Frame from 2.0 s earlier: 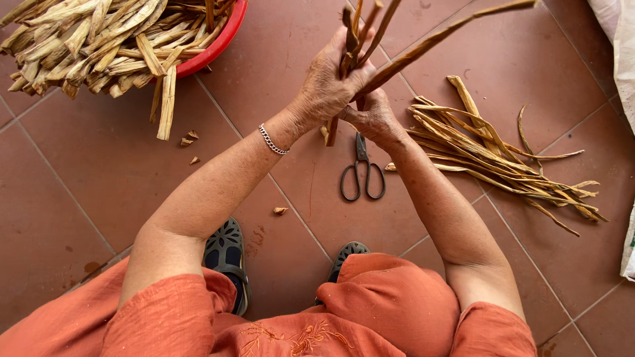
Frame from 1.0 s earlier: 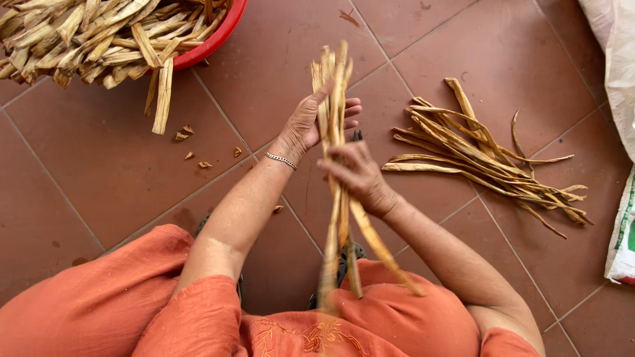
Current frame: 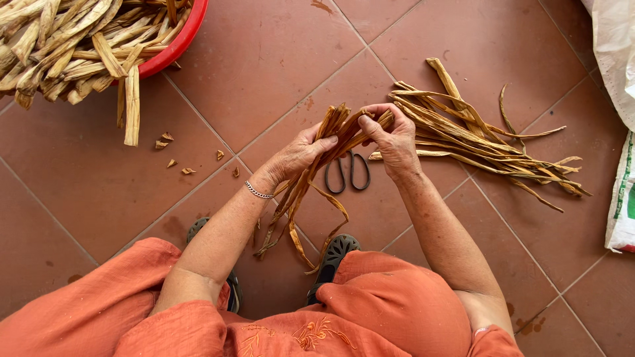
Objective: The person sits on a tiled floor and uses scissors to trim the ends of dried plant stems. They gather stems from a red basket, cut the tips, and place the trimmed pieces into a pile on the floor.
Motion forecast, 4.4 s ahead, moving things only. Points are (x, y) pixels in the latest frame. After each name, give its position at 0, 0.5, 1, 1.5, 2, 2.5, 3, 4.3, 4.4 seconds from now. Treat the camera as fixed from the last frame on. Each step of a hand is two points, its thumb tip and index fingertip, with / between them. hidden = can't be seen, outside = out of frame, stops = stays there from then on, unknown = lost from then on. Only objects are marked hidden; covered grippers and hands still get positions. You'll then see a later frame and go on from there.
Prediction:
black metal scissors: (346, 167) (346, 167) (345, 157) (357, 160) (347, 161) (348, 166) stops
bundle of dried stems: (314, 164) (314, 165) (291, 164) (296, 168) (301, 167) (302, 170) stops
left hand: (337, 139)/(347, 125) (338, 142)/(344, 138) (308, 131)/(305, 131) (313, 133)/(309, 132) (318, 131)/(316, 131) (319, 137)/(320, 133) (321, 138)/(320, 135) (322, 135)/(326, 136) (323, 136)/(326, 137)
right hand: (362, 119)/(365, 113) (344, 130)/(342, 117) (343, 176)/(356, 166) (347, 160)/(359, 149) (342, 158)/(333, 146) (337, 163)/(337, 148) (336, 162)/(338, 148) (338, 160)/(341, 142) (339, 160)/(342, 144)

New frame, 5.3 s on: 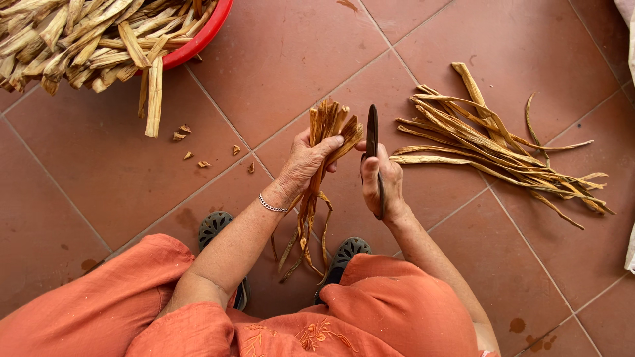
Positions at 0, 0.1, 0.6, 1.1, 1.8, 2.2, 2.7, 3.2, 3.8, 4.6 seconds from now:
black metal scissors: (374, 159) (367, 165) (363, 164) (363, 165) (367, 164) (384, 160) (365, 171) (365, 170) (385, 163) (366, 172)
right hand: (370, 158)/(360, 148) (362, 165)/(357, 150) (353, 160)/(355, 144) (354, 160)/(358, 147) (360, 160)/(362, 147) (386, 159)/(369, 149) (351, 165)/(356, 150) (357, 163)/(357, 161) (380, 163)/(369, 156) (354, 164)/(357, 160)

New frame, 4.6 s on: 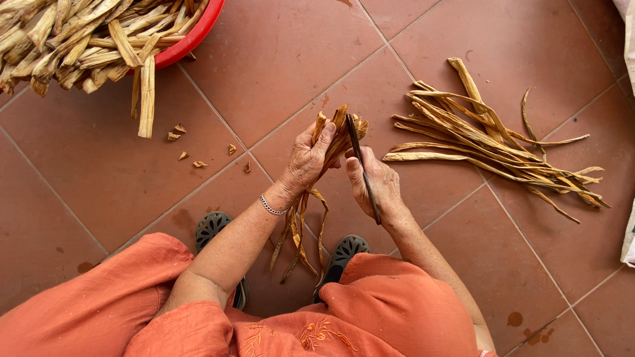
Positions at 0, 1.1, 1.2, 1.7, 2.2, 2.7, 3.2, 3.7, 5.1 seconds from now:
black metal scissors: (362, 168) (361, 166) (360, 166) (360, 167) (360, 167) (363, 168) (362, 172) (363, 170) (338, 227)
bundle of dried stems: (316, 176) (318, 179) (318, 179) (311, 179) (315, 179) (323, 170) (322, 171) (322, 174) (556, 124)
left hand: (331, 125)/(344, 127) (338, 129)/(343, 133) (339, 129)/(345, 131) (336, 129)/(332, 131) (348, 147)/(331, 114) (338, 138)/(336, 129) (339, 140)/(339, 131) (340, 142)/(341, 135) (468, 61)/(479, 56)
right hand: (350, 160)/(353, 155) (351, 161)/(353, 159) (351, 161)/(353, 156) (349, 167)/(354, 152) (349, 159)/(352, 155) (352, 160)/(353, 154) (353, 165)/(350, 159) (356, 161)/(349, 164) (322, 212)/(333, 196)

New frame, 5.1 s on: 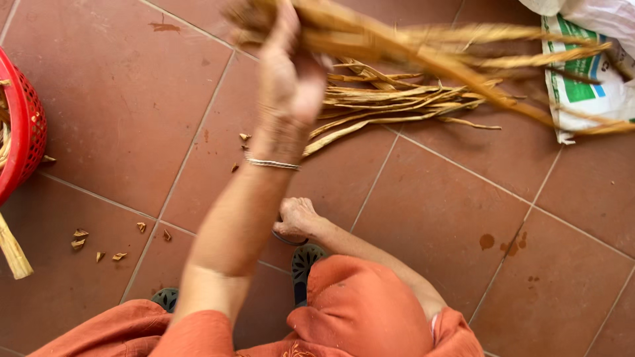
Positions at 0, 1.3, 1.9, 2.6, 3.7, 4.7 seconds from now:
black metal scissors: (286, 230) (271, 197) (208, 166) (127, 142) (159, 137) (190, 130)
bundle of dried stems: (397, 48) (363, 87) hidden hidden hidden hidden
red basket of dried stems: (15, 124) (15, 124) (15, 124) (15, 124) (15, 124) (8, 89)
small bunch of dried stems: hidden hidden hidden (4, 132) (135, 183) (9, 279)
left hand: (286, 27)/(297, 15) (101, 105)/(105, 102) (1, 188)/outside (3, 88)/(14, 56) (87, 103)/(114, 105) outside
right hand: (261, 226)/(268, 204) (258, 213)/(259, 187) (196, 189)/(205, 160) (87, 132)/(119, 128) (117, 146)/(151, 107) (152, 140)/(186, 122)

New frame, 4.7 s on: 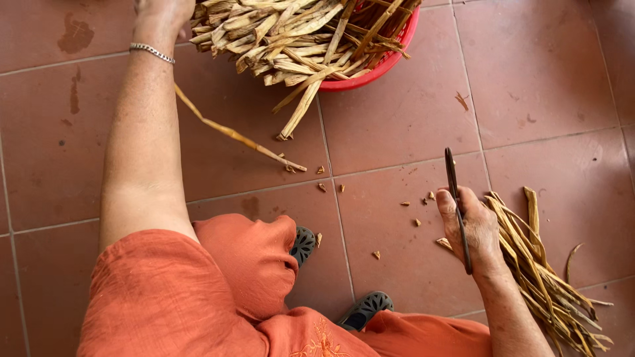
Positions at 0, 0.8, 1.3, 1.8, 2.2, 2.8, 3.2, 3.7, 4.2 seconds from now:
black metal scissors: (457, 208) (448, 205) (467, 223) (473, 224) (458, 215) (449, 211) (443, 208) (444, 206) (462, 207)
red basket of dried stems: (322, 35) (368, 11) (379, 53) (332, 72) (347, 78) stops
small bunch of dried stems: (213, 124) (259, 165) (237, 82) (262, 120) (299, 128) (395, 177) (397, 186) (392, 196) hidden
left hand: outside/(183, 4) (354, 114)/(345, 121) (312, 83)/(320, 71) (351, 133)/(336, 126) (386, 142)/(386, 136) (444, 161)/(441, 167) (442, 160)/(439, 166) (437, 175)/(430, 181) unknown
right hand: (440, 193)/(447, 194) (428, 193)/(436, 191) (448, 208)/(455, 204) (455, 210)/(459, 209) (461, 199)/(441, 200) (445, 193)/(436, 186) (439, 194)/(432, 193) (443, 190)/(432, 197) (470, 189)/(444, 196)

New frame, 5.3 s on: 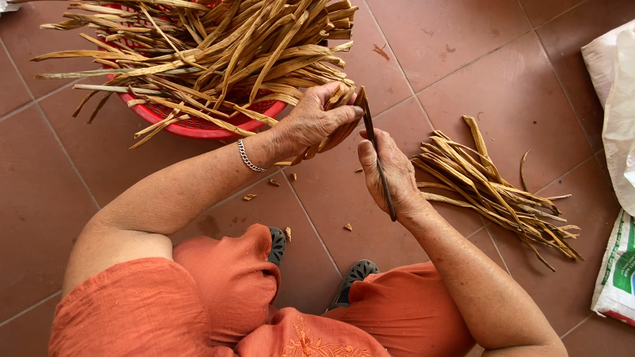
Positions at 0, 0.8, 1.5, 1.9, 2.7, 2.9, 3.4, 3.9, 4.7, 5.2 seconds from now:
black metal scissors: (376, 159) (377, 155) (378, 158) (378, 158) (407, 148) (408, 151) (410, 150) (394, 160) (392, 159) (412, 150)
small bunch of dried stems: (322, 141) (326, 140) (326, 142) (329, 146) (267, 122) (306, 130) (311, 115) (331, 145) (337, 150) (241, 115)
left hand: (359, 112)/(355, 110) (357, 109)/(357, 112) (356, 110)/(354, 114) (357, 117)/(355, 123) (321, 85)/(313, 72) (326, 124)/(325, 125) (351, 110)/(345, 114) (374, 112)/(375, 112) (372, 110)/(375, 114) (301, 33)/(278, 58)
right hand: (363, 142)/(366, 131) (366, 143)/(365, 133) (367, 146)/(367, 146) (368, 144)/(366, 139) (415, 127)/(388, 140) (414, 128)/(388, 142) (413, 131)/(390, 141) (387, 145)/(377, 137) (387, 149)/(377, 152) (423, 130)/(392, 145)

